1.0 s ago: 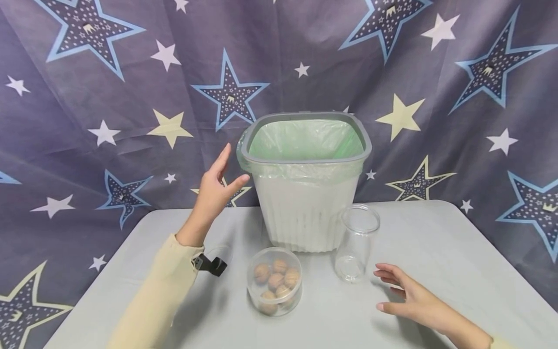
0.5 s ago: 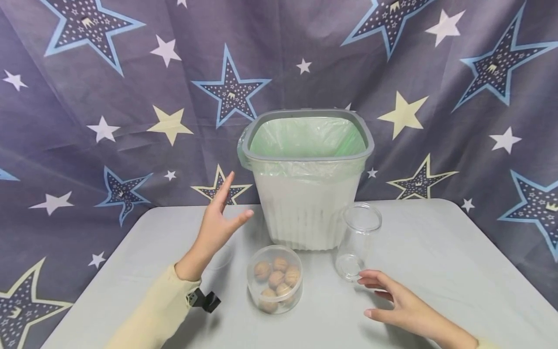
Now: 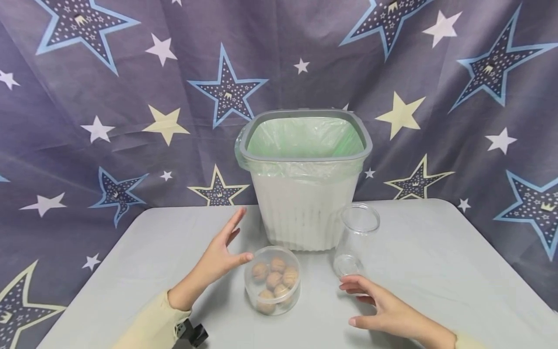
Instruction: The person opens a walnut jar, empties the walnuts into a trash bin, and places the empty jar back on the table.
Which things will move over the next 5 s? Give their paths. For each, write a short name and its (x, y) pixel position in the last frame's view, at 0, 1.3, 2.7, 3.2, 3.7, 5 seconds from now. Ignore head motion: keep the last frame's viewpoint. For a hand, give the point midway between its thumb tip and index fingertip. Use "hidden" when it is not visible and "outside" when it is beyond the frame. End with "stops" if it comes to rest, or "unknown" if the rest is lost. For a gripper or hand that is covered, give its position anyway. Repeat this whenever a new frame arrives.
clear plastic jar of walnuts: (273, 287) (273, 287) (274, 287) (275, 286) (281, 275) (299, 264)
round translucent jar lid: (272, 272) (272, 272) (273, 273) (274, 272) (279, 263) (299, 254)
left hand: (244, 229) (255, 262) (256, 265) (257, 264) (259, 257) (272, 248)
right hand: (338, 296) (293, 279) (282, 278) (282, 277) (289, 264) (303, 255)

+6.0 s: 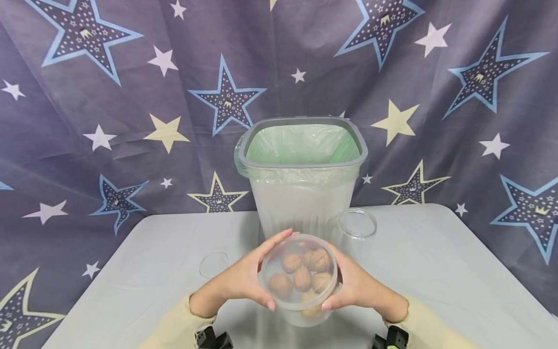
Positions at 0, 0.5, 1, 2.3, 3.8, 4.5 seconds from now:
clear plastic jar of walnuts: (302, 284) (300, 285) (299, 288) (301, 267) (309, 305) (304, 310)
round translucent jar lid: (298, 270) (296, 272) (297, 276) (299, 260) (308, 292) (303, 297)
left hand: (278, 263) (279, 264) (279, 270) (282, 258) (281, 272) (280, 277)
right hand: (306, 268) (304, 269) (304, 273) (300, 265) (315, 286) (312, 290)

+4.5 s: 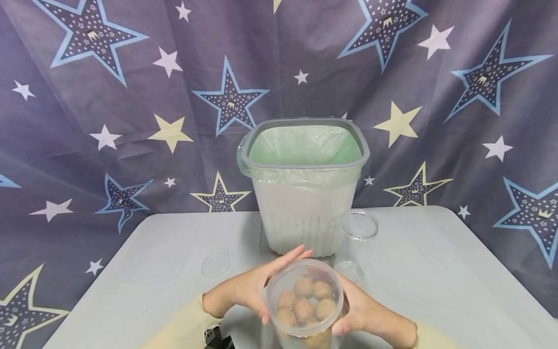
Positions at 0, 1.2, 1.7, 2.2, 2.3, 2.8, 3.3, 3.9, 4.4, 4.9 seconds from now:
clear plastic jar of walnuts: (304, 309) (307, 297) (307, 283) (309, 272) (309, 273) (307, 280) (304, 288) (301, 296) (301, 300) (302, 295)
round translucent jar lid: (303, 297) (303, 283) (306, 271) (307, 264) (308, 265) (307, 268) (303, 275) (300, 284) (299, 289) (302, 283)
left hand: (281, 276) (283, 271) (288, 262) (291, 260) (289, 260) (275, 262) (274, 260) (272, 263) (274, 268) (276, 267)
right hand: (313, 289) (311, 281) (312, 270) (313, 269) (313, 269) (312, 272) (310, 279) (307, 284) (307, 288) (309, 283)

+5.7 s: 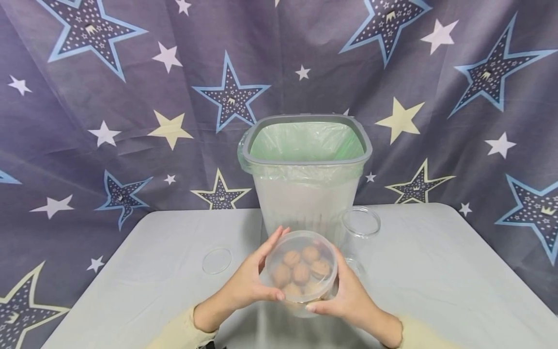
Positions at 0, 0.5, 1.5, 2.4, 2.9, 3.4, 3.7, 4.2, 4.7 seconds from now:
clear plastic jar of walnuts: (302, 276) (303, 267) (307, 281) (300, 316) (299, 319) (302, 314) (303, 308) (308, 288) (312, 276)
round translucent jar lid: (300, 267) (301, 258) (308, 268) (299, 308) (298, 311) (301, 307) (304, 298) (308, 276) (309, 267)
left hand: (278, 256) (282, 251) (275, 256) (275, 281) (274, 288) (277, 287) (279, 282) (285, 267) (292, 263)
right hand: (306, 269) (306, 263) (313, 272) (310, 300) (307, 302) (310, 299) (312, 294) (313, 277) (315, 269)

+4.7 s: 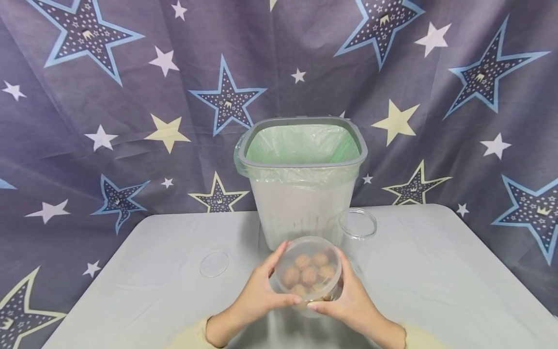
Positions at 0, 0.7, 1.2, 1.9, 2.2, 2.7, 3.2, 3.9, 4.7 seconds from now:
clear plastic jar of walnuts: (309, 278) (314, 278) (310, 299) (302, 316) (302, 317) (305, 315) (307, 306) (309, 289) (311, 271)
round translucent jar lid: (306, 269) (314, 268) (312, 288) (301, 308) (302, 311) (305, 307) (308, 300) (306, 279) (310, 263)
left hand: (289, 266) (285, 262) (277, 269) (276, 283) (276, 286) (279, 287) (280, 283) (287, 272) (281, 256)
right hand: (312, 271) (320, 271) (319, 285) (311, 299) (311, 300) (315, 299) (317, 296) (316, 280) (316, 266)

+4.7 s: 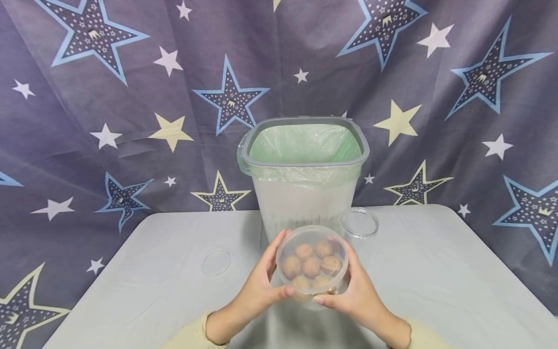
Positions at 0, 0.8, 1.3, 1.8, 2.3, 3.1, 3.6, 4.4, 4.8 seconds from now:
clear plastic jar of walnuts: (313, 269) (306, 305) (304, 310) (305, 310) (311, 297) (314, 284) (313, 281) (316, 280) (324, 282)
round translucent jar lid: (312, 261) (306, 291) (305, 299) (305, 301) (311, 289) (313, 276) (313, 274) (311, 271) (297, 264)
left hand: (283, 253) (278, 265) (278, 273) (281, 280) (285, 277) (291, 272) (293, 272) (292, 271) (279, 265)
right hand: (318, 264) (316, 285) (314, 289) (316, 291) (319, 288) (320, 280) (319, 278) (322, 280) (327, 280)

